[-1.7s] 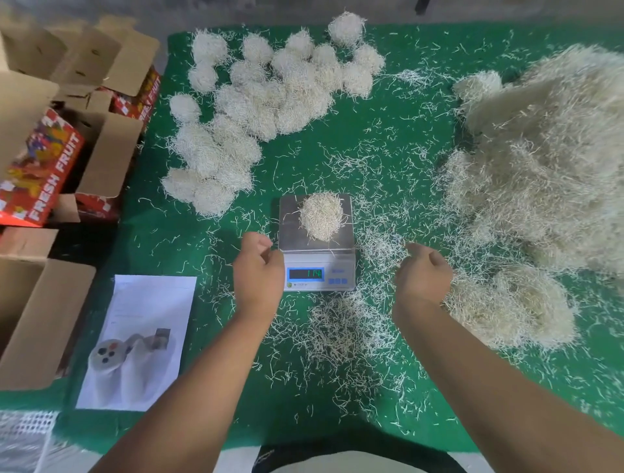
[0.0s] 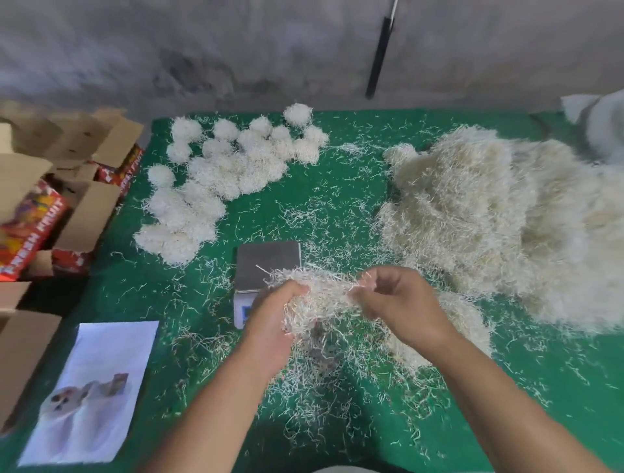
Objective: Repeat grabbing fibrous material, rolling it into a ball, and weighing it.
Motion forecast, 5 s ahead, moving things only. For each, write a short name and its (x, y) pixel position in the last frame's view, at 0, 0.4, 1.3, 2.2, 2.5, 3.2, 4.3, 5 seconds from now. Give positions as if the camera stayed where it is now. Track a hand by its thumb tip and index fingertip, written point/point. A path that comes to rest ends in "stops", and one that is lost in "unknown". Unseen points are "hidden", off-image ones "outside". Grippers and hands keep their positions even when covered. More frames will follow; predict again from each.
small clump of pale fibres: (314, 300) (252, 275) (317, 296) (272, 288) (213, 298) (261, 250) (265, 259) (265, 259)
left hand: (302, 308)/(302, 285) (272, 302)/(260, 272) (342, 298)/(313, 278) (252, 285)/(254, 271) (201, 294)/(206, 290) (257, 252)/(261, 236) (202, 258)/(211, 240) (265, 261)/(251, 218)
right hand: (355, 292)/(364, 303) (458, 255)/(460, 260) (420, 290)/(430, 308) (351, 290)/(368, 314) (451, 257)/(455, 286) (330, 311)/(330, 300) (328, 314)/(322, 318) (359, 345)/(355, 346)

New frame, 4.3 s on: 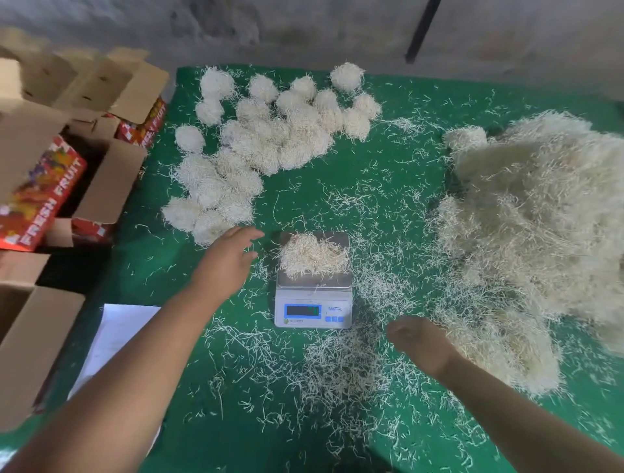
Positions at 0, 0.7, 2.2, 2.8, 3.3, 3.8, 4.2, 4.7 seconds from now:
small clump of pale fibres: (312, 256) (312, 256) (401, 295) (350, 307) (399, 284) (373, 263) (341, 263) (352, 257)
left hand: (250, 254)/(261, 233) (325, 264)/(306, 209) (438, 367)/(440, 343) (413, 305)/(440, 310) (498, 305)/(521, 269) (458, 279)/(418, 250) (384, 243)/(396, 229) (381, 235)/(402, 237)
right hand: (391, 332)/(385, 337) (425, 372)/(421, 372) (467, 287)/(470, 331) (434, 335)/(450, 275) (512, 248)/(448, 280) (443, 194)/(405, 246) (396, 205)/(380, 231) (456, 207)/(376, 226)

